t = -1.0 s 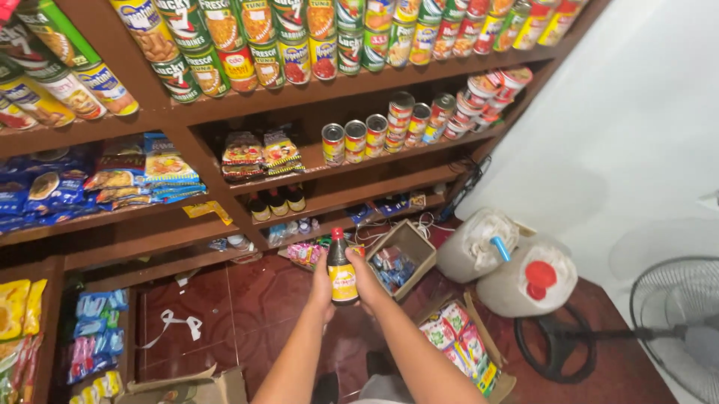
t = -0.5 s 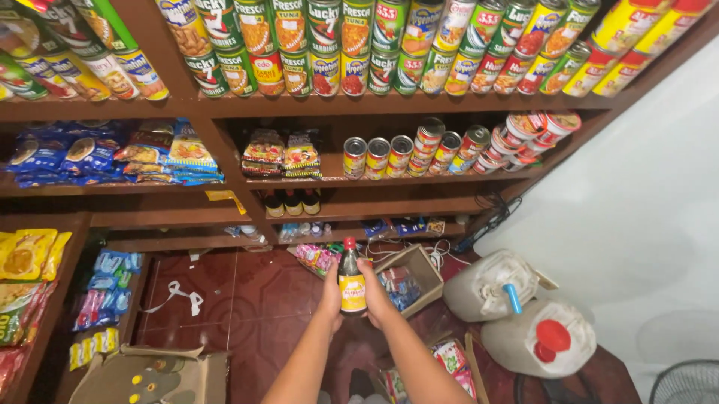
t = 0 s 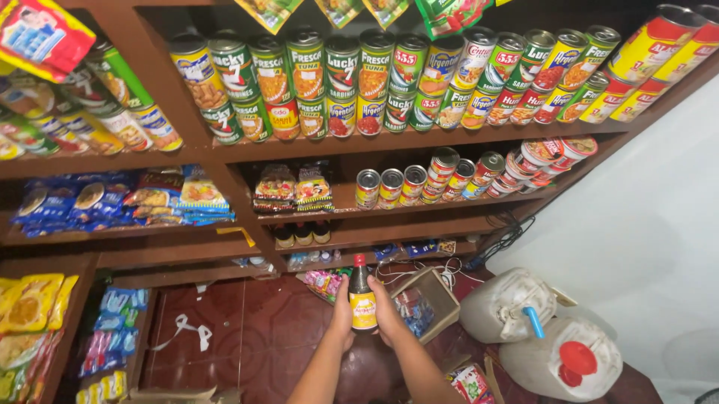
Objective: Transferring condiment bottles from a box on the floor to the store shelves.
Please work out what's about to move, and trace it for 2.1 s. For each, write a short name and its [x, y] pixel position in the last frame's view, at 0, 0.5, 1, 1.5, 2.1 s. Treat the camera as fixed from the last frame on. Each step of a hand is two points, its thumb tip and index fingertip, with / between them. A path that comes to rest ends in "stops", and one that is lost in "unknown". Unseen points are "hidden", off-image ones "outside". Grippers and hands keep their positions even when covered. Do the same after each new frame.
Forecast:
dark soy sauce bottle with yellow label and red cap: [362, 297] [359, 284] [361, 260] [355, 230] [353, 222]
left hand: [344, 277]/[369, 282] [341, 268]/[364, 275] [345, 252]/[357, 253] [357, 239]/[345, 228] [362, 248]/[344, 232]
right hand: [373, 278]/[362, 277] [359, 278]/[363, 266] [354, 257]/[360, 240] [350, 238]/[357, 222] [348, 233]/[357, 213]

